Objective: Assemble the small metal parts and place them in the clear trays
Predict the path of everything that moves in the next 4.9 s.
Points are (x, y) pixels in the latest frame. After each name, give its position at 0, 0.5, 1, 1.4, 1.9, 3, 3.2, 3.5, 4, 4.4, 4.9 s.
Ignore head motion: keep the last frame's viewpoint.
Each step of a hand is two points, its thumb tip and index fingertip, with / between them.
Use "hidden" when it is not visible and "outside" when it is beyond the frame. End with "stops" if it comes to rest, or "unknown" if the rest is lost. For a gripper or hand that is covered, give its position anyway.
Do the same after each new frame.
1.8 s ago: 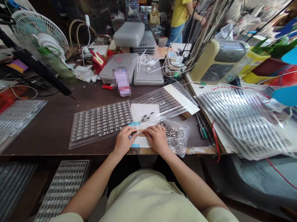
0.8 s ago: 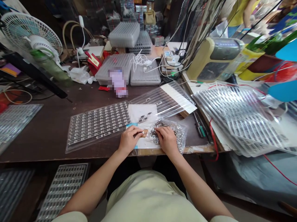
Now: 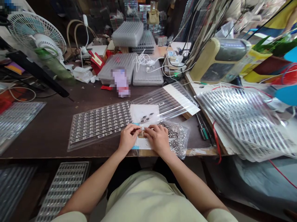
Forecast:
small metal part: (141, 129) (150, 133) (150, 134) (149, 132) (119, 127) hidden hidden hidden hidden hidden hidden
small metal part: (142, 120) (142, 120) (142, 120) (142, 120) (142, 120) (137, 133) (139, 133) (144, 133) (142, 131) (140, 129) (150, 132)
left hand: (140, 129)/(141, 128) (150, 133)/(152, 132) (150, 134)/(151, 133) (147, 132)/(149, 131) (121, 128)/(121, 127) (136, 135)/(138, 133) (139, 133)/(140, 132) (144, 133)/(146, 132) (142, 131)/(144, 131) (140, 129)/(141, 129) (150, 133)/(151, 131)
right hand: (147, 133)/(146, 129) (157, 133)/(156, 133) (159, 133)/(155, 131) (161, 132)/(157, 131) (144, 134)/(146, 134) (157, 134)/(158, 132) (158, 132)/(157, 131) (159, 132)/(158, 132) (152, 131)/(151, 131) (148, 132)/(147, 129) (158, 131)/(158, 131)

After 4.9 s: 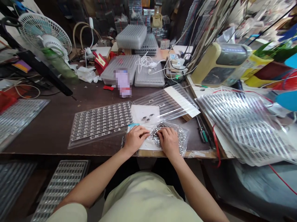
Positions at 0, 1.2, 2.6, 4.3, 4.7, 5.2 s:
green-handled screwdriver: (203, 133) (202, 123) (162, 155) (175, 159) (168, 153) (168, 158)
small metal part: (149, 133) (141, 124) (145, 136) (151, 142) (146, 141) (147, 144)
left hand: (149, 133)/(151, 132) (141, 125)/(142, 123) (148, 136)/(148, 135) (153, 144)/(151, 139) (148, 140)/(148, 138) (148, 142)/(150, 141)
right hand: (157, 132)/(158, 132) (196, 127)/(196, 122) (160, 154)/(158, 152) (147, 148)/(150, 144) (147, 146)/(149, 145) (148, 147)/(146, 148)

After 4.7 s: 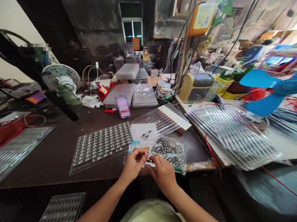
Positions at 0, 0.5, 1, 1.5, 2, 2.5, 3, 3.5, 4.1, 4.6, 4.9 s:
green-handled screwdriver: (168, 166) (168, 171) (192, 134) (196, 147) stops
small metal part: (147, 156) (148, 159) (127, 145) (129, 142) hidden hidden hidden hidden hidden hidden hidden
small metal part: (144, 135) (144, 135) (144, 135) (144, 135) (136, 144) (137, 153) (143, 150) (145, 150) (140, 147) (149, 149) (149, 149)
left hand: (149, 154)/(149, 154) (149, 157)/(150, 156) (125, 146)/(126, 145) (129, 143)/(130, 143) (137, 144)/(136, 146) (137, 155)/(138, 153) (143, 150)/(144, 149) (144, 151)/(146, 150) (140, 146)/(140, 145) (149, 150)/(150, 148) (149, 151)/(151, 150)
right hand: (149, 162)/(150, 161) (149, 163)/(147, 164) (191, 135)/(193, 126) (156, 149)/(157, 149) (152, 150)/(152, 150) (144, 150)/(143, 150) (156, 149)/(156, 149) (158, 148)/(155, 147) (144, 150)/(144, 148) (156, 148)/(157, 148) (158, 148)/(157, 148)

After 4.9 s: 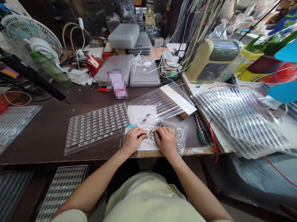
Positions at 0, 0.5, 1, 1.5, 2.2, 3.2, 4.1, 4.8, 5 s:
small metal part: (147, 133) (124, 127) hidden hidden hidden hidden hidden hidden hidden
small metal part: (144, 120) (144, 120) (143, 119) (134, 134) (142, 132) (137, 129) (147, 133) (122, 128) hidden
left hand: (147, 135)/(148, 133) (123, 128)/(123, 127) (145, 119)/(144, 120) (132, 137)/(135, 135) (141, 133)/(143, 132) (137, 130)/(138, 129) (147, 135)/(149, 133) (122, 128)/(123, 128) (137, 121)/(137, 121)
right hand: (156, 132)/(155, 132) (149, 133)/(148, 133) (142, 134)/(141, 133) (143, 134)/(142, 131) (158, 130)/(156, 129) (145, 133)/(144, 129) (158, 133)/(156, 132) (141, 134)/(142, 134) (141, 134)/(141, 133)

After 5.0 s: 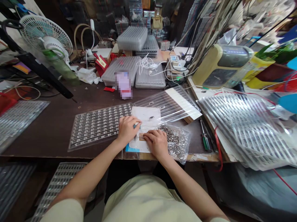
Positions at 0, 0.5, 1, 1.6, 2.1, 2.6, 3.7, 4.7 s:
small metal part: (151, 117) (140, 129) (142, 134) (146, 136) (140, 131) (150, 133) (127, 128) hidden
left hand: (141, 123)/(141, 123) (138, 130)/(142, 129) (141, 134)/(143, 133) (145, 136)/(147, 136) (139, 130)/(141, 129) (150, 134)/(151, 132) (128, 128)/(128, 128) (138, 132)/(141, 130)
right hand: (145, 136)/(144, 135) (155, 136)/(155, 130) (160, 134)/(158, 132) (161, 134)/(158, 133) (144, 136)/(143, 135) (157, 135)/(157, 135) (145, 136)/(147, 136) (157, 135)/(157, 135)

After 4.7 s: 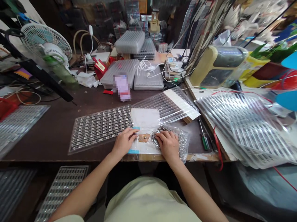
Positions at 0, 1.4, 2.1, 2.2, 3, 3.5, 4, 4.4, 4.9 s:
small metal part: (137, 133) (139, 132) (139, 132) (139, 132) (139, 132) (150, 137) (146, 133) (129, 129) hidden
left hand: (136, 133)/(139, 131) (139, 133)/(139, 132) (139, 132)/(140, 132) (139, 132)/(140, 132) (139, 132)/(140, 131) (150, 138)/(151, 137) (145, 134)/(146, 133) (128, 130)/(130, 129) (161, 107)/(159, 108)
right hand: (156, 136)/(156, 136) (156, 135)/(154, 134) (145, 137)/(146, 138) (143, 138)/(144, 138) (152, 137)/(153, 131) (158, 136)/(158, 136) (158, 136)/(155, 134) (144, 137)/(144, 137) (144, 138)/(143, 135)

